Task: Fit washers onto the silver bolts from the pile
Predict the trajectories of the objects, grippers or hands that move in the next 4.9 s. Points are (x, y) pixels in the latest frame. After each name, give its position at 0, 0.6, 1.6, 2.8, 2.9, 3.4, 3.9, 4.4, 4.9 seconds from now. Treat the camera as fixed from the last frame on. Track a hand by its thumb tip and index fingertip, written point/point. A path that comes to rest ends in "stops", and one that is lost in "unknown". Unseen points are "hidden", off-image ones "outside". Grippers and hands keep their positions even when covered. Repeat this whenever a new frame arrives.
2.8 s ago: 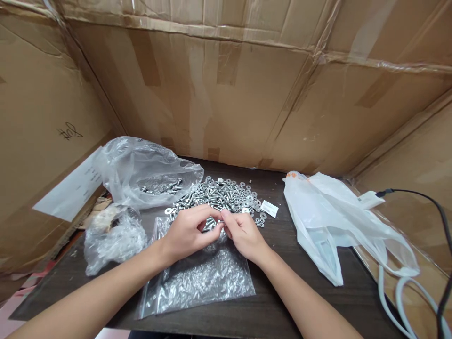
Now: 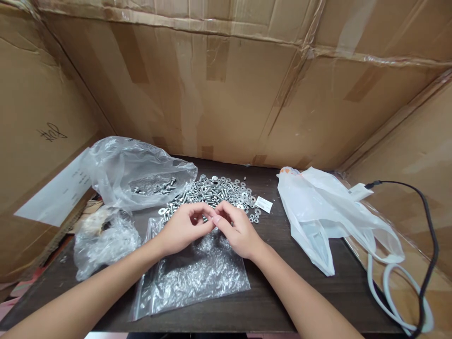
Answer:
right hand: (212, 214)/(216, 222) (214, 210)/(224, 230) (214, 215)/(219, 224) (216, 208)/(224, 230) (214, 213)/(219, 223) (213, 216)/(214, 220) (212, 214)/(218, 225) (215, 216)/(217, 223) (215, 209)/(225, 230)

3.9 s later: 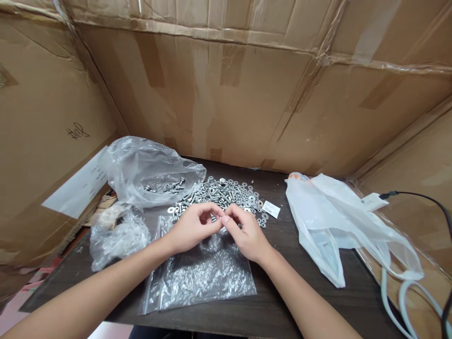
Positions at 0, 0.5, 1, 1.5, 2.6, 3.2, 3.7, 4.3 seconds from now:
right hand: (222, 216)/(226, 227) (224, 218)/(226, 225) (224, 211)/(233, 233) (228, 213)/(228, 222) (227, 211)/(229, 225) (228, 210)/(233, 227) (227, 219)/(226, 214) (223, 219)/(224, 217)

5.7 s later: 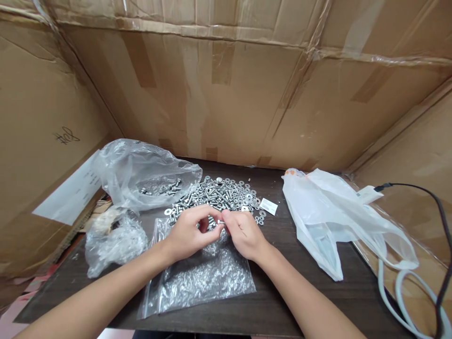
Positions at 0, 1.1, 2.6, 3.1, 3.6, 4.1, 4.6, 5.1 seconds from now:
right hand: (222, 211)/(229, 233) (218, 216)/(223, 224) (221, 212)/(226, 232) (218, 215)/(222, 222) (217, 217)/(223, 225) (220, 211)/(229, 231) stops

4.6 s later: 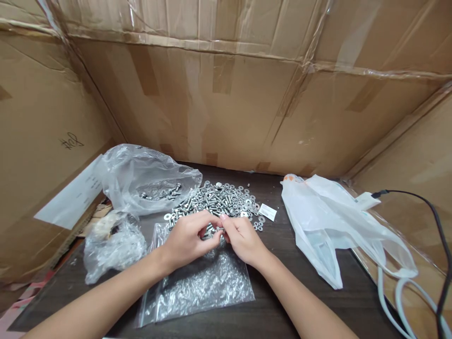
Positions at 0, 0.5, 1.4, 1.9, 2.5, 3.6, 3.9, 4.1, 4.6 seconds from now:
right hand: (221, 214)/(231, 240) (222, 213)/(229, 240) (219, 216)/(227, 238) (218, 216)/(222, 234) (218, 219)/(222, 231) (218, 216)/(226, 237) (221, 218)/(225, 232) (220, 216)/(226, 238) (219, 216)/(229, 241)

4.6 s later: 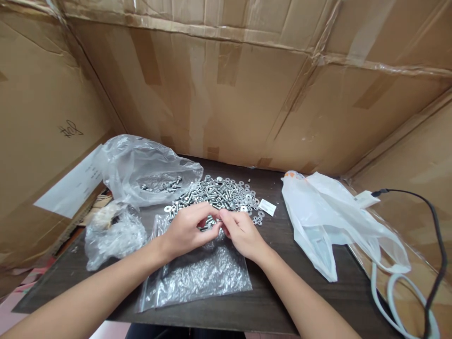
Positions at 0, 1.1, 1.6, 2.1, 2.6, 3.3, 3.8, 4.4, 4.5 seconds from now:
right hand: (220, 209)/(229, 234) (222, 207)/(228, 232) (221, 209)/(226, 226) (218, 212)/(222, 225) (218, 211)/(222, 226) (221, 205)/(224, 229) (220, 209)/(224, 228) stops

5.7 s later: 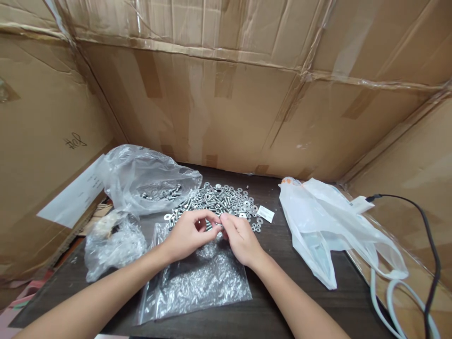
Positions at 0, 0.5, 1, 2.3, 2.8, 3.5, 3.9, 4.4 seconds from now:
right hand: (220, 214)/(222, 235) (220, 214)/(222, 231) (219, 216)/(227, 239) (218, 218)/(223, 235) (220, 217)/(228, 239) (218, 219)/(225, 236) (217, 222)/(222, 231) (220, 216)/(229, 242)

